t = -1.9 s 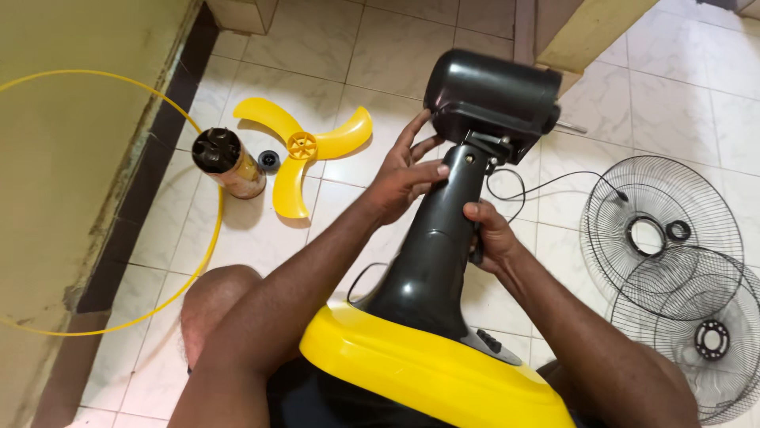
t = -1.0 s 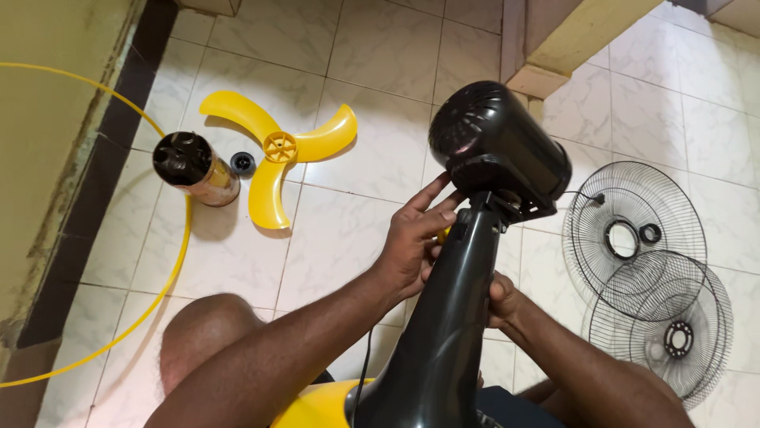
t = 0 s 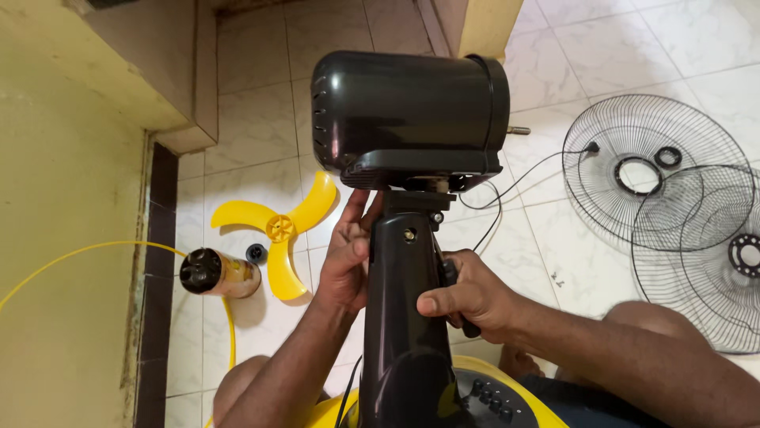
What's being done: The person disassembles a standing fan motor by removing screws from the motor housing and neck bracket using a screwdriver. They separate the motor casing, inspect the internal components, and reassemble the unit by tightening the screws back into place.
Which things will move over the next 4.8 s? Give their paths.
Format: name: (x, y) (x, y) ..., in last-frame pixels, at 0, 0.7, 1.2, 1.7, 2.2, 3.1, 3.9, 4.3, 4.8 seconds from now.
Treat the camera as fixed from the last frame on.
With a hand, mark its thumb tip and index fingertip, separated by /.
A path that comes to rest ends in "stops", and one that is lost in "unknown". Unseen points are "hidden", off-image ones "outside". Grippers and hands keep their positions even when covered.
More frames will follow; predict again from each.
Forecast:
black fan body with yellow base: (406, 250) (397, 265) (389, 266) (388, 272) (388, 271) (382, 278) (379, 273) (374, 279) (374, 279)
black-handled screwdriver: (451, 279) (439, 272) (436, 281) (437, 281) (435, 281) (437, 290) (435, 287) (426, 288) (426, 290)
left hand: (360, 246)/(372, 183) (398, 256)/(388, 207) (388, 249)/(376, 199) (374, 231)/(372, 197) (369, 211)/(391, 214) (321, 196)/(353, 182) (326, 196)/(354, 179) (319, 219)/(361, 192) (317, 219)/(352, 196)
right hand: (424, 303)/(416, 295) (401, 316)/(399, 281) (397, 318)/(394, 294) (401, 319)/(412, 311) (401, 310)/(409, 305) (397, 320)/(410, 315) (395, 325)/(401, 311) (389, 333)/(387, 310) (390, 334)/(389, 306)

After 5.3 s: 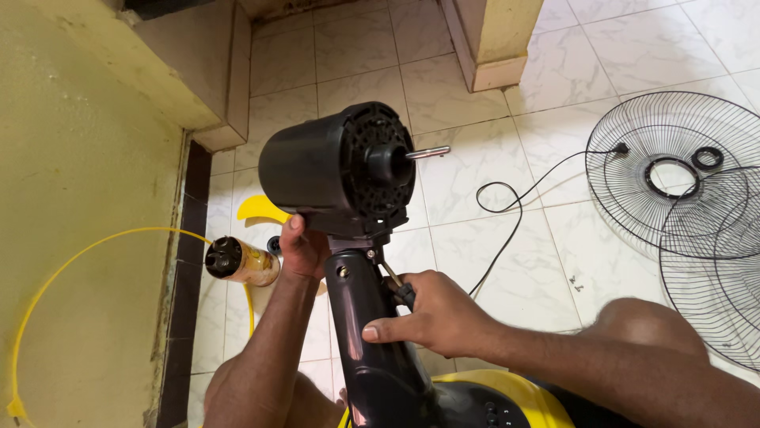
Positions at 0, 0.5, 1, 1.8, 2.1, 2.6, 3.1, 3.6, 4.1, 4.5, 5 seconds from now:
black fan body with yellow base: (359, 283) (352, 286) (354, 280) (363, 273) (359, 265) (361, 268) (358, 266) (361, 266) (361, 275) (358, 261) (356, 260)
black-handled screwdriver: (406, 295) (398, 296) (402, 292) (413, 286) (404, 280) (408, 279) (403, 278) (409, 276) (449, 270) (452, 247) (409, 235)
left hand: (296, 220)/(319, 188) (293, 222)/(306, 210) (294, 215)/(320, 188) (306, 201)/(343, 191) (300, 204)/(338, 190) (302, 211)/(357, 194) (310, 213)/(358, 194) (344, 243)/(369, 212) (351, 251)/(369, 212) (343, 229)/(360, 202) (341, 228)/(368, 222)
right hand: (367, 335)/(378, 314) (360, 335)/(379, 319) (362, 331)/(378, 312) (372, 317)/(383, 305) (368, 310)/(379, 301) (373, 313)/(391, 308) (369, 312)/(391, 310) (373, 312)/(390, 307) (426, 308)/(426, 289) (446, 249)/(418, 239) (409, 251)/(390, 207)

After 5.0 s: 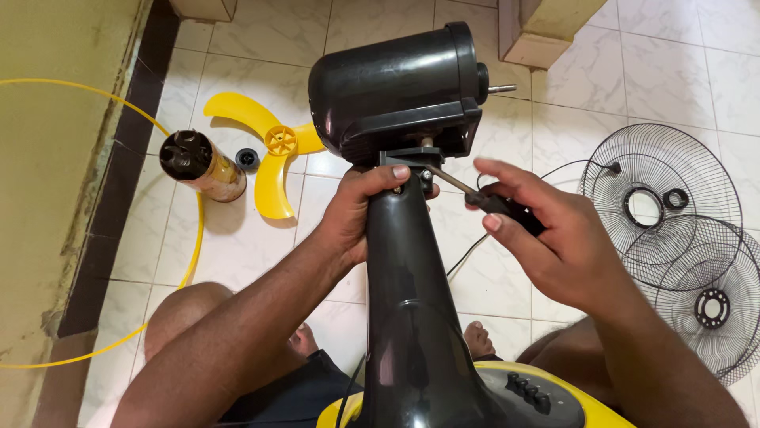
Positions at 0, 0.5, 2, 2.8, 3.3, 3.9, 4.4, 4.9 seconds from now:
black fan body with yellow base: (400, 212) (401, 220) (409, 220) (409, 221) (410, 222) (410, 225) (413, 224) (416, 225)
black-handled screwdriver: (493, 204) (517, 194) (532, 174) (529, 174) (517, 177) (555, 177) (567, 179) (507, 225)
left hand: (402, 172)/(420, 173) (412, 187)/(424, 168) (423, 189)/(438, 190) (424, 192)/(436, 168) (426, 193)/(437, 169) (423, 195)/(436, 174) (426, 194)/(439, 173) (432, 195)/(441, 174)
right hand: (487, 222)/(481, 167) (526, 206)/(515, 176) (545, 176)/(551, 164) (541, 174)/(546, 163) (534, 179)/(537, 165) (583, 182)/(587, 176) (576, 191)/(600, 169) (486, 243)/(536, 226)

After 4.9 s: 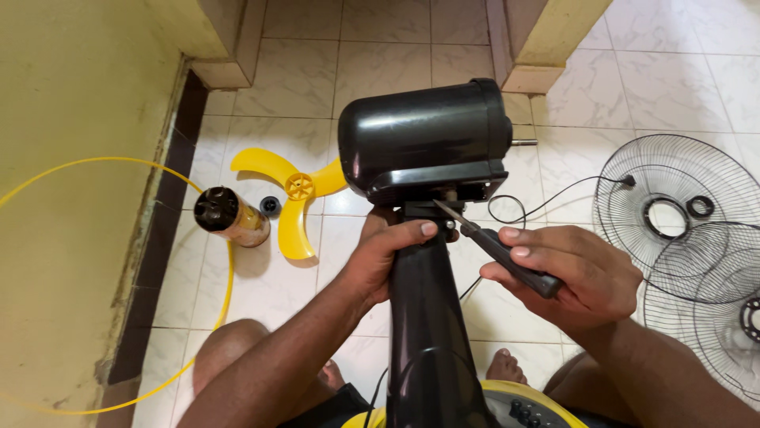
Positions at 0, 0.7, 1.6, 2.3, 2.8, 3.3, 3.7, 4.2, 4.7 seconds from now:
black-handled screwdriver: (499, 250) (508, 236) (523, 236) (525, 231) (512, 232) (519, 233) (517, 235) (515, 234) (525, 228)
right hand: (483, 268)/(525, 249) (491, 244)/(528, 227) (505, 242)/(547, 226) (513, 241)/(554, 220) (496, 242)/(533, 222) (504, 241)/(544, 223) (502, 248)/(547, 232) (501, 242)/(540, 228) (514, 231)/(550, 218)

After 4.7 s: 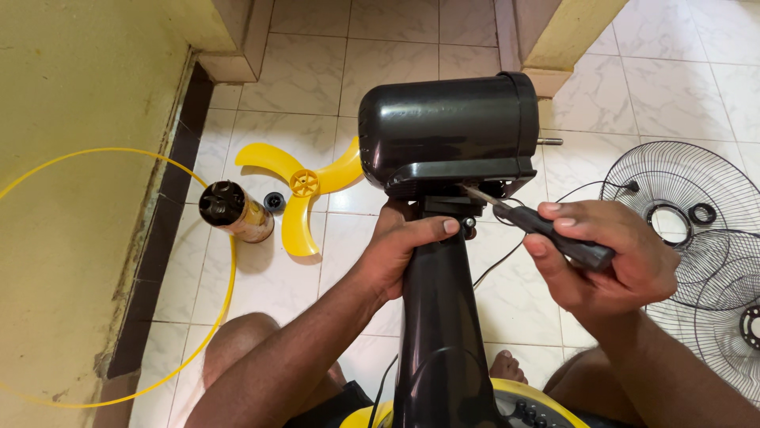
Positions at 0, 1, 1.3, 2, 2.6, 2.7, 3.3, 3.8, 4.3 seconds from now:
black-handled screwdriver: (539, 226) (532, 214) (560, 196) (657, 139) (528, 197) (524, 192) (504, 197) (513, 196) (560, 184)
left hand: (451, 225)/(460, 202) (452, 224)/(456, 197) (452, 225)/(457, 200) (447, 222)/(452, 196) (441, 221)/(447, 198) (445, 220)/(449, 197) (450, 215)/(453, 194) (446, 208)/(457, 198) (448, 221)/(453, 195)
right hand: (527, 229)/(565, 217) (534, 223)/(560, 207) (582, 200)/(599, 191) (728, 135)/(698, 134) (574, 168)/(549, 173) (566, 166)/(542, 174) (540, 177)/(525, 183) (555, 174)/(537, 176) (607, 184)/(600, 168)

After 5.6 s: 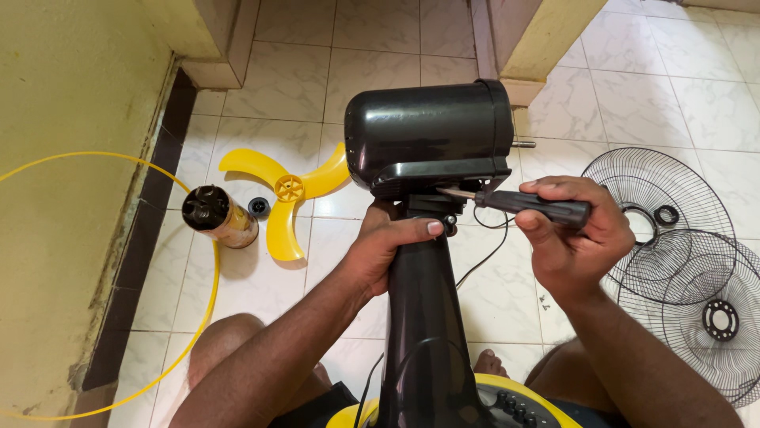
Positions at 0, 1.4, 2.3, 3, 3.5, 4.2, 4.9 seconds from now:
black fan body with yellow base: (420, 250) (421, 250) (421, 250) (428, 257) (435, 263) stops
black-handled screwdriver: (518, 203) (497, 212) (515, 195) (567, 232) (529, 228) (554, 218) (551, 231)
left hand: (437, 225)/(434, 199) (439, 227)/(444, 205) (438, 227)/(438, 202) (443, 241)/(442, 194) (455, 246)/(453, 194) (453, 247)/(450, 201) (452, 244)/(445, 196)
right hand: (520, 215)/(545, 196) (489, 229)/(521, 207) (556, 183)/(546, 170) (580, 238)/(609, 220) (513, 238)/(550, 220) (576, 225)/(592, 211) (558, 239)/(589, 225)

